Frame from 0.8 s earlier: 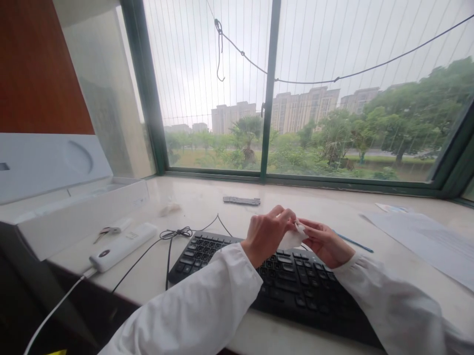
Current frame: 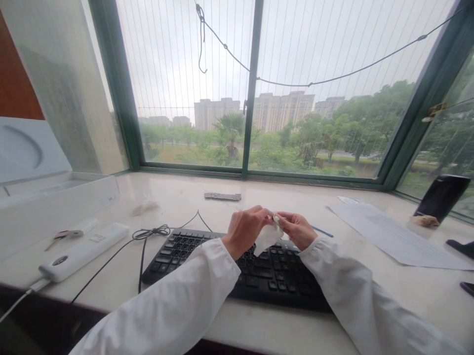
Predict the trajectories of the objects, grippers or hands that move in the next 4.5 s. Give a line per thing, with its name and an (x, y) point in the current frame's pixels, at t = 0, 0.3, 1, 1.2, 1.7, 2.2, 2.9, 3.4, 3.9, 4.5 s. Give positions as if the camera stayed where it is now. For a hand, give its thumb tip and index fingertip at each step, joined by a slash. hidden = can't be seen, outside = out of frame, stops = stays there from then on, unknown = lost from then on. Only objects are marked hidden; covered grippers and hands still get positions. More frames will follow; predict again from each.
white cleaning wipe: (269, 236) (267, 236) (265, 239) (265, 238) (267, 238) (270, 227) (275, 219) (275, 220) (274, 221) (273, 223)
small black keycap: (272, 218) (271, 217) (272, 220) (270, 218) (269, 219) (260, 213) (240, 237) stops
left hand: (272, 221)/(273, 219) (271, 222)/(272, 219) (271, 223)/(272, 220) (271, 223)/(271, 220) (273, 224)/(271, 219) (261, 217)/(262, 215) (238, 241)/(241, 237) (239, 244)/(241, 238) (238, 244)/(241, 239) (240, 238)/(241, 233)
right hand: (274, 216)/(269, 216) (273, 217)/(269, 215) (272, 218)/(264, 220) (272, 219)/(264, 218) (272, 220)/(269, 215) (277, 213)/(276, 209) (282, 208)/(283, 205) stops

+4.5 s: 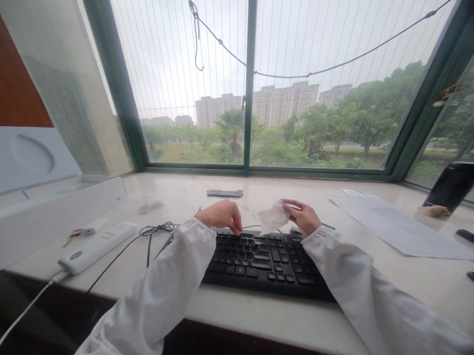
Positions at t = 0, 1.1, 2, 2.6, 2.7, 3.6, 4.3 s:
white cleaning wipe: (273, 217) (272, 212) (274, 214) (273, 217) (273, 217) (275, 203) (275, 213)
small black keycap: hidden hidden hidden hidden hidden (273, 199) (273, 213)
left hand: (241, 232)/(242, 228) (241, 221)/(239, 218) (238, 188)/(238, 189) (238, 190)/(238, 191) (238, 190)/(238, 190) (272, 201)/(273, 198) (272, 215)/(277, 210)

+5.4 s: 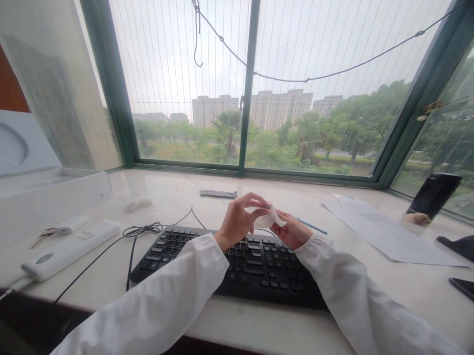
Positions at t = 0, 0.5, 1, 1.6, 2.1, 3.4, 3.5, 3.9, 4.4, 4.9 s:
small black keycap: (268, 209) (265, 208) (265, 213) (262, 213) (241, 233) (239, 238) (240, 239) (239, 240) hidden hidden
left hand: (271, 210)/(266, 207) (265, 210)/(268, 206) (268, 217)/(267, 212) (265, 215)/(267, 212) (239, 236)/(244, 233) (233, 233)/(240, 238) (233, 232)/(240, 237) (234, 234)/(240, 239) (238, 225)/(239, 224) (234, 227)/(235, 226)
right hand: (269, 210)/(264, 207) (268, 212)/(262, 212) (268, 216)/(266, 216) (268, 212)/(266, 215) (275, 205)/(274, 207) (275, 206)/(273, 211) (275, 206)/(273, 210) (275, 206)/(272, 210) (276, 205)/(272, 210) (280, 201)/(276, 208)

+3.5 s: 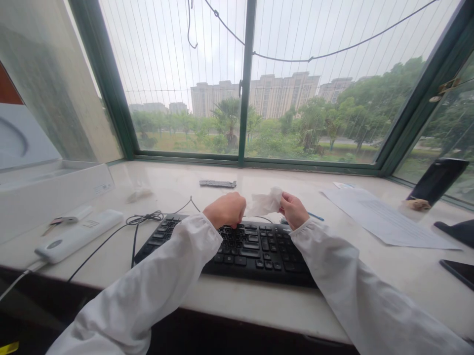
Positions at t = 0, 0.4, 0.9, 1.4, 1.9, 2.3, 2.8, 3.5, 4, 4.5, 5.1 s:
left hand: (231, 220)/(237, 225) (231, 221)/(237, 226) (235, 213)/(236, 212) (232, 215)/(232, 214) (227, 183)/(230, 184) (225, 182)/(231, 183) (227, 182)/(231, 184) (227, 181)/(232, 182) (228, 182)/(231, 183) (237, 179)/(231, 176) (251, 168)/(248, 160)
right hand: (272, 194)/(270, 198) (272, 194)/(270, 198) (272, 193)/(269, 198) (277, 189)/(273, 197) (280, 187)/(274, 195) stops

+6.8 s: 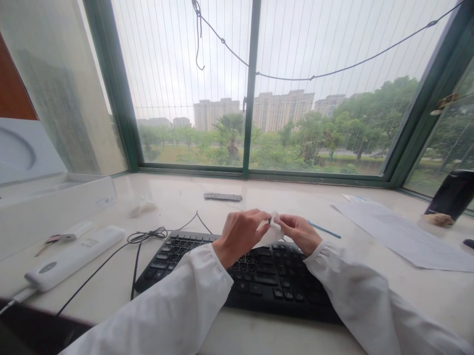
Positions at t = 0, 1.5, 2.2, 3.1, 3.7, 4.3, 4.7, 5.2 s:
white cleaning wipe: (271, 232) (272, 231) (279, 230) (289, 210) (285, 210) (283, 210) stops
small black keycap: (270, 220) (271, 222) (274, 222) (254, 242) (252, 243) stops
left hand: (270, 224)/(271, 218) (270, 231)/(271, 225) (274, 225)/(269, 222) (255, 241)/(256, 239) (250, 241)/(255, 246) (251, 240)/(255, 245) (251, 239)/(254, 244) (247, 238)/(249, 242)
right hand: (274, 219)/(268, 223) (274, 223)/(265, 225) (279, 218)/(272, 226) (289, 203)/(288, 207) (287, 204)/(284, 207) (286, 205)/(282, 207) stops

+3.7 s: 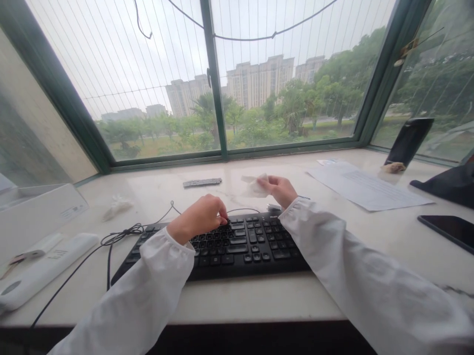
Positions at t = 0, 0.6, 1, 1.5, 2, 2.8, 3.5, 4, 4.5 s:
left hand: (223, 220)/(229, 224) (224, 219)/(229, 222) (224, 219)/(229, 222) (221, 218)/(224, 221) (228, 225)/(228, 222) (228, 225)/(225, 221) (222, 211)/(220, 209) (185, 184)/(185, 183) (181, 181)/(180, 186)

